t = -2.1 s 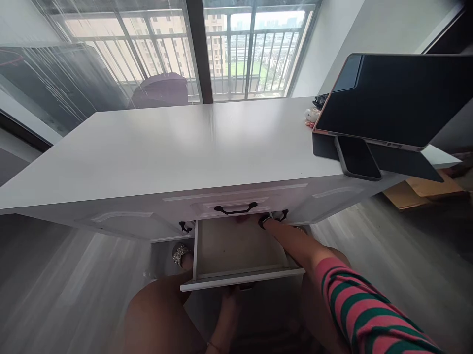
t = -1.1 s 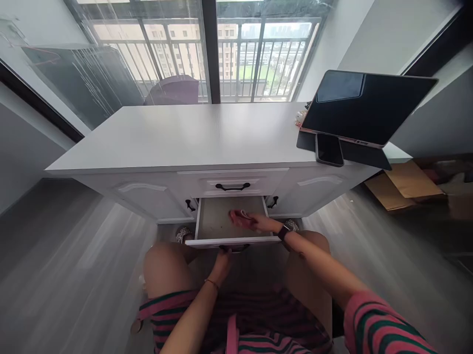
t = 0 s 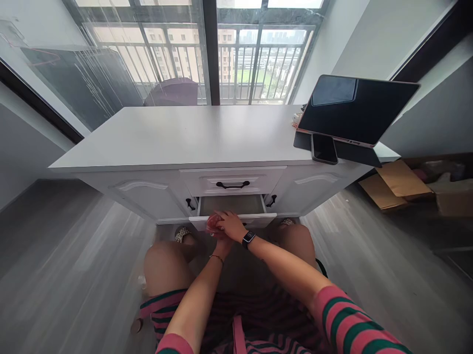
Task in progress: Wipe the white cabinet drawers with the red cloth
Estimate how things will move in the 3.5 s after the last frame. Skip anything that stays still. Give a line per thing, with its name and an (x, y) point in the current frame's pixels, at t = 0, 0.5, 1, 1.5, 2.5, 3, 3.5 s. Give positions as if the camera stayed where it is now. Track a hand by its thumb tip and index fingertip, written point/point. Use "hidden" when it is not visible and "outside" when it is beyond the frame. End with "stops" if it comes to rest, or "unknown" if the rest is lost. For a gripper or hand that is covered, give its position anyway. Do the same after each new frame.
red cloth: (215, 224) (191, 225) (234, 222) (262, 227) (227, 227) (277, 217) (262, 229)
white drawer with black handle: (232, 213) (232, 213) (232, 213) (233, 212) (233, 211) (233, 209) (232, 202)
right hand: (218, 229)/(217, 230) (198, 229)/(196, 229) (240, 227)/(236, 225) (257, 226)/(255, 224) (227, 220)/(224, 219) (278, 212)/(276, 211) (260, 226)/(259, 226)

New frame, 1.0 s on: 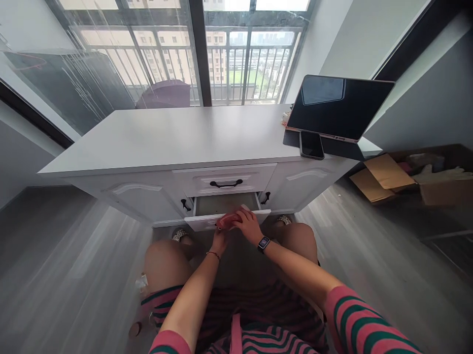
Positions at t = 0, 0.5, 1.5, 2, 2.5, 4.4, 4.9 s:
red cloth: (230, 220) (257, 224) (222, 225) (271, 213) (257, 225) hidden hidden
white drawer with black handle: (227, 211) (227, 211) (228, 209) (228, 207) (227, 201) stops
left hand: (231, 226)/(227, 225) (228, 223)/(224, 227) (220, 236)/(217, 234) (227, 221)/(223, 222) (226, 204)/(222, 206) unknown
right hand: (236, 224)/(232, 223) (252, 223)/(250, 221) (222, 219)/(219, 217) (272, 208)/(270, 207) (254, 223)/(254, 223) unknown

